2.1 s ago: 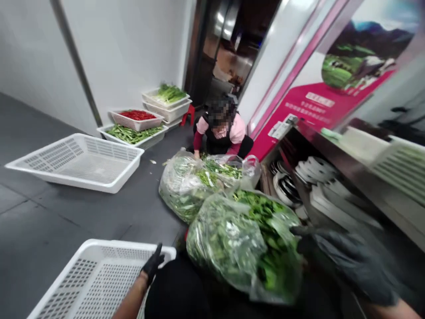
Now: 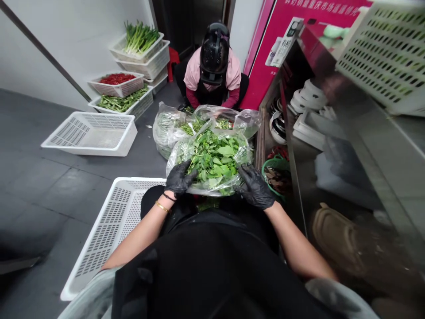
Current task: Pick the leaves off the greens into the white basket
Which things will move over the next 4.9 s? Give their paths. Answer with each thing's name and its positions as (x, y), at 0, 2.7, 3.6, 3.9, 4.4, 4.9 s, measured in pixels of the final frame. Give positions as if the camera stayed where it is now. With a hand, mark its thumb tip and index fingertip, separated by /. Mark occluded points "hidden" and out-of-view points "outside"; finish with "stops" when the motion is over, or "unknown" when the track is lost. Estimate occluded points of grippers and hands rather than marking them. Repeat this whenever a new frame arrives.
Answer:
thin green sprig: hidden (195, 183) (185, 197) (210, 188) hidden hidden
left hand: (195, 172)/(191, 163) (197, 167)/(200, 173) (197, 190)/(193, 189) (201, 192)/(200, 197) (199, 162)/(194, 166) (201, 166)/(196, 165)
right hand: (238, 185)/(239, 168) (198, 195)/(193, 194) (224, 172)/(221, 171) (218, 185)/(215, 184) (219, 170)/(218, 169) (200, 161)/(199, 159)

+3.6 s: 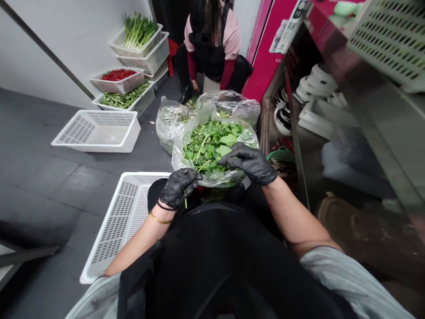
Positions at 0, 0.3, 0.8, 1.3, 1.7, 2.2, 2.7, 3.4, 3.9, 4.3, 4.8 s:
thin green sprig: (189, 186) (213, 177) hidden hidden hidden hidden hidden hidden hidden hidden hidden
long sprig with small leaves: hidden hidden hidden (202, 152) (198, 153) (184, 149) (193, 163) (130, 198) (141, 229) (172, 210) (205, 196)
left hand: (200, 178)/(197, 178) (205, 181)/(203, 187) (202, 154)/(197, 157) (204, 157)/(199, 156) (199, 158)/(197, 152) (188, 157)/(189, 148) (195, 168)/(196, 160) (112, 246)/(119, 233) (96, 289)/(104, 269) (133, 259)/(141, 242) (191, 222)/(195, 212)
right hand: (227, 160)/(224, 159) (221, 172)/(218, 172) (222, 158)/(221, 158) (203, 152)/(201, 150) (203, 162)/(200, 160) (219, 144)/(220, 143) (190, 141)/(189, 138) (112, 189)/(105, 177) (101, 218)/(100, 218) (153, 210)/(154, 207) (189, 141)/(185, 150)

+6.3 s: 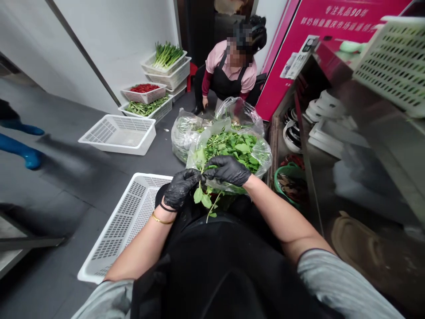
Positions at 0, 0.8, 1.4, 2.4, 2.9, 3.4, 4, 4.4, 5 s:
leafy sprig with pale stem: (202, 186) (134, 218) (104, 241) (104, 224) (88, 212) (205, 200) hidden hidden hidden
short leafy sprig: hidden hidden hidden hidden hidden hidden hidden (226, 125) (250, 100)
left hand: (204, 178)/(201, 180) (133, 218)/(141, 222) (100, 245)/(106, 253) (108, 222)/(110, 220) (102, 212)/(102, 213) (203, 216)/(200, 209) (201, 203)/(204, 203) (196, 203)/(198, 204) (192, 187)/(192, 185)
right hand: (202, 172)/(204, 171) (154, 167)/(157, 169) (124, 195)/(130, 189) (124, 206)/(126, 205) (141, 192)/(140, 199) unknown

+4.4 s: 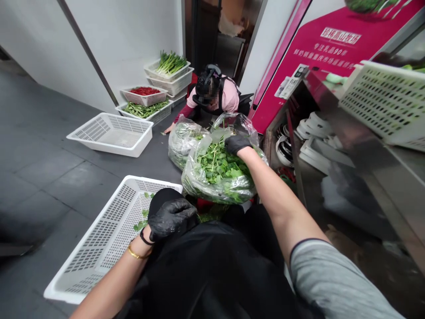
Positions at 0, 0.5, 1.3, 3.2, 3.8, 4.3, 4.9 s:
short leafy sprig: (228, 135) (255, 115) (188, 184) (152, 214) (151, 212) (134, 223) (157, 216)
left hand: (196, 210)/(198, 211) (195, 193)/(193, 192) (190, 182)/(186, 186) unknown
right hand: (228, 148)/(227, 146) (248, 125)/(249, 123) (187, 192)/(186, 175) (158, 213)/(153, 212) (164, 204)/(170, 201) (149, 192)/(150, 187) (163, 214)/(163, 215)

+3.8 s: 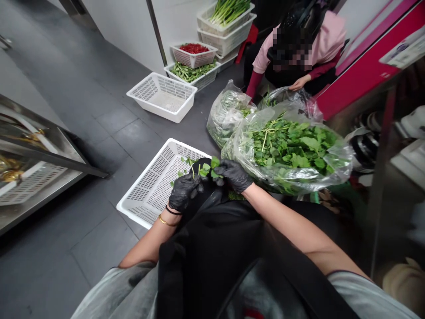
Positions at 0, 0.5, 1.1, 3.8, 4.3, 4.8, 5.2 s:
short leafy sprig: (198, 173) (182, 178) (202, 178) hidden hidden hidden hidden
long sprig with broad leaves: hidden hidden hidden (237, 175) (213, 160) (183, 171) (180, 179)
left hand: (202, 179)/(203, 187) (187, 189)/(192, 191) (201, 184)/(202, 189) (245, 170)/(241, 162) (217, 174)/(213, 175) (184, 170)/(181, 163) (164, 160)/(167, 159)
right hand: (213, 168)/(215, 167) (198, 153)/(198, 149) (209, 178)/(208, 179) (260, 162)/(251, 158) (217, 174)/(210, 150) (176, 181)/(182, 180) (173, 184)/(185, 184)

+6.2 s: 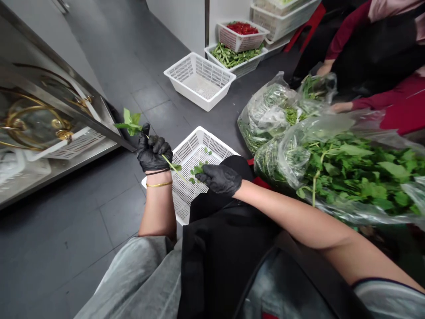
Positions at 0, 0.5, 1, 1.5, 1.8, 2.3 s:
long sprig with broad leaves: (153, 146) (160, 142) (197, 181) hidden hidden hidden
green leafy stalk: hidden hidden hidden hidden (338, 166) (320, 175)
left hand: (144, 132)/(148, 126) (150, 127)/(161, 127) (207, 161)/(205, 165) unknown
right hand: (196, 178)/(198, 172) (197, 195)/(200, 197) (211, 161)/(207, 159) (235, 130)/(234, 131) (334, 152)/(330, 155) (324, 184)/(316, 185)

